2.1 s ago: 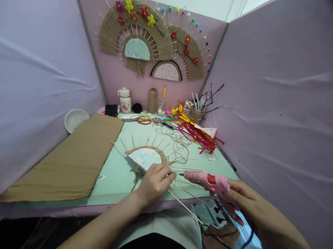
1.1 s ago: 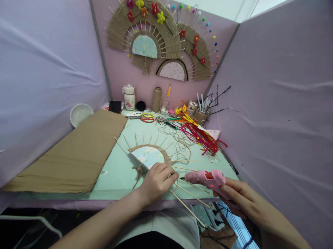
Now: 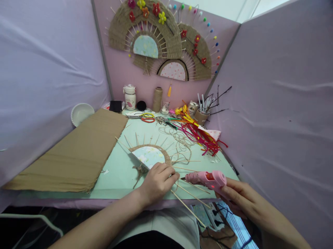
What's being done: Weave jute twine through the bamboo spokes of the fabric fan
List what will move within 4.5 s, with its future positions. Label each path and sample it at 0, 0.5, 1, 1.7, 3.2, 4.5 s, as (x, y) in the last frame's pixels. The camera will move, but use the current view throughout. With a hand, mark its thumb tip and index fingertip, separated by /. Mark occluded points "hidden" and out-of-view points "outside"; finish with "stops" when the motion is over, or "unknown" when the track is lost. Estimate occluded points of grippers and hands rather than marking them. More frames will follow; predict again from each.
pink hot glue gun: (213, 181) (214, 181) (214, 181) (238, 181) (228, 174) (228, 174)
left hand: (177, 179)/(180, 175) (177, 178)/(180, 175) (177, 180)/(179, 176) (176, 177)/(180, 174) (175, 170)/(181, 166) (174, 171)/(186, 167)
right hand: (216, 186)/(204, 183) (216, 187)/(204, 183) (216, 189)/(202, 183) (241, 187)/(232, 194) (181, 167)/(179, 168) (184, 169)/(182, 170)

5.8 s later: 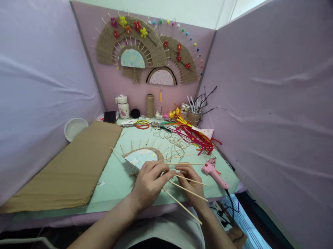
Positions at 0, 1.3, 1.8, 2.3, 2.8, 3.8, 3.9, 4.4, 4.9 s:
fabric fan with bamboo spokes: (151, 161) (151, 147) (162, 134) (154, 142) (147, 139) (157, 137) (155, 135) (152, 117) (160, 115)
pink hot glue gun: (214, 173) (214, 173) (214, 173) (214, 173) (212, 170) (210, 168) (210, 168) (225, 157) (206, 146)
loose jute twine: (177, 149) (174, 143) (182, 151) (176, 152) (175, 149) (175, 156) (174, 156) (174, 152) (171, 152)
left hand: (168, 175)/(177, 171) (155, 157)/(172, 149) (167, 147)/(186, 141) (159, 163)/(177, 157) (150, 160)/(169, 153) (156, 145)/(167, 135) (155, 144)/(165, 132) (153, 126)/(159, 117) (163, 121)/(169, 113)
right hand: (177, 172)/(176, 170) (201, 170)/(201, 164) (204, 160)/(207, 152) (194, 138)/(190, 141) (195, 138)/(192, 141) (207, 170)/(211, 166) (208, 171)/(211, 168) (216, 164)/(207, 160) (188, 149)/(183, 143)

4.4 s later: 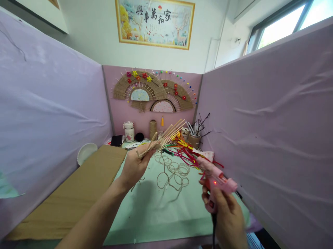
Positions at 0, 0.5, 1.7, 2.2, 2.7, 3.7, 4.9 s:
fabric fan with bamboo spokes: (155, 143) (161, 142) (162, 142) (162, 142) (162, 143) (162, 143) (158, 160)
pink hot glue gun: (216, 179) (194, 168) (189, 164) (189, 164) (189, 164) (189, 165) (212, 198)
left hand: (155, 151)/(160, 143) (163, 147)/(168, 140) (164, 147)/(170, 140) (165, 147)/(170, 140) (165, 146)/(171, 140) (165, 147)/(171, 141) (161, 175)/(173, 168)
right hand: (212, 187)/(205, 184) (185, 171)/(181, 166) (181, 169)/(177, 166) (180, 169)/(176, 166) (181, 170)/(176, 167) (180, 170)/(178, 169) (210, 200)/(213, 189)

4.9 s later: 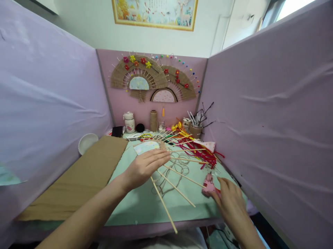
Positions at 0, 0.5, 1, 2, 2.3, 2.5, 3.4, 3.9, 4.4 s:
fabric fan with bamboo spokes: (156, 150) (156, 159) (155, 160) (155, 164) (151, 162) (148, 161) (146, 165) stops
left hand: (159, 164)/(172, 158) (162, 177)/(172, 170) (160, 178)/(171, 172) (160, 182)/(173, 176) (156, 179)/(170, 176) (152, 178)/(167, 174) (152, 181)/(164, 179) (153, 182)/(164, 181) (153, 184)/(164, 182)
right hand: (208, 187)/(212, 177) (170, 177)/(168, 177) (177, 171)/(176, 171) (179, 169)/(183, 176) (180, 170)/(188, 175) (183, 172)/(191, 169) (193, 175)/(196, 172) (198, 169)/(201, 168) (187, 167)/(190, 168)

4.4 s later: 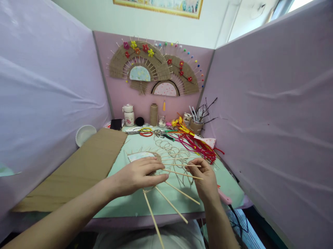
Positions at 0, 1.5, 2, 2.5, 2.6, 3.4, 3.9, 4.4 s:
fabric fan with bamboo spokes: (149, 160) (155, 163) stops
left hand: (156, 179)/(167, 176) (161, 184)/(175, 181) (160, 184)/(175, 180) (161, 185)/(173, 180) stops
right hand: (189, 162)/(192, 163) (178, 177)/(177, 168) (178, 179)/(175, 171) (179, 178)/(177, 176) stops

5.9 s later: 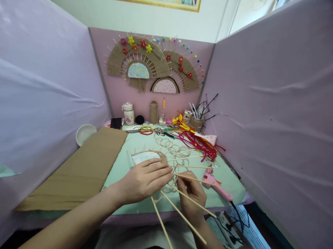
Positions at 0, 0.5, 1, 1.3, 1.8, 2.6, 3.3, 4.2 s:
fabric fan with bamboo spokes: (155, 160) (155, 161) (155, 162) (156, 162) (151, 164) (150, 162) (152, 163) (155, 170)
left hand: (163, 182)/(173, 176) (164, 183)/(174, 176) (165, 183)/(175, 177) (165, 184)/(175, 178) (159, 188)/(170, 181) (155, 185)/(167, 179) (158, 184)/(169, 179) (147, 196)/(163, 188)
right hand: (178, 178)/(175, 178) (178, 178)/(175, 179) (178, 179)/(176, 179) (178, 179)/(176, 179) (175, 187)/(175, 194) (175, 180)/(172, 179) (180, 179)/(179, 176) (162, 180)/(159, 179)

